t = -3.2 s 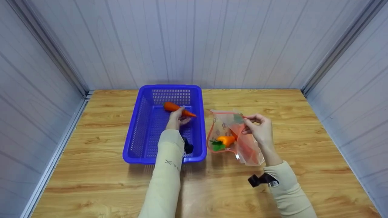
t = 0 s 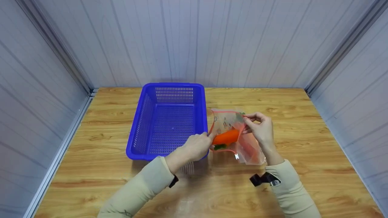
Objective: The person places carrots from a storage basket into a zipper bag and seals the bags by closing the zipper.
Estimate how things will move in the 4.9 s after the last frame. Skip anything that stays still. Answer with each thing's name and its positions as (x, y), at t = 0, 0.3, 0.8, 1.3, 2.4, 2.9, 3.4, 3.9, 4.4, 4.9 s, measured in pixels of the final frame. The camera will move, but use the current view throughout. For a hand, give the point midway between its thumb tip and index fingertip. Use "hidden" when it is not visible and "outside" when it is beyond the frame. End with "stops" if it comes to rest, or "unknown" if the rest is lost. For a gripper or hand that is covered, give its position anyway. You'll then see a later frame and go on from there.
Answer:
clear cartoon-print zipper bag: (239, 136) (239, 137) (242, 138) (240, 137) (240, 139) (240, 135) (244, 136) (239, 129) (237, 126) (235, 126)
orange carrot with green top: (227, 137) (230, 139) (237, 139) (242, 137) (242, 138) (236, 139) hidden hidden hidden hidden
orange carrot with green top: (230, 144) (229, 144) (228, 144) (227, 145) (227, 151) (232, 149) (237, 150) (240, 147) stops
left hand: (211, 138) (221, 138) (232, 135) (226, 121) (221, 128) (216, 118) (216, 109) (213, 101) (206, 98) (201, 97)
right hand: (242, 117) (241, 115) (244, 114) (246, 113) (249, 112) (251, 110) (259, 118) (272, 128) (276, 130) (274, 130)

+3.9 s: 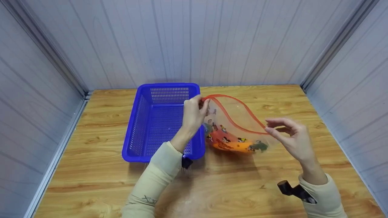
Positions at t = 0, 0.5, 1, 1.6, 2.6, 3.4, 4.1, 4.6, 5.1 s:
clear cartoon-print zipper bag: (234, 127) (232, 125) (230, 125) (231, 126) (219, 124) (218, 124) (235, 132) stops
orange carrot with green top: (235, 145) (235, 143) (234, 143) (234, 144) hidden hidden (237, 146) (242, 149) (244, 148)
left hand: (207, 100) (201, 98) (195, 97) (205, 98) (259, 128) (254, 129) (223, 115) (196, 107) (194, 105)
right hand: (266, 125) (270, 127) (268, 128) (267, 129) (260, 132) (259, 132) (272, 128) (287, 125) (287, 119)

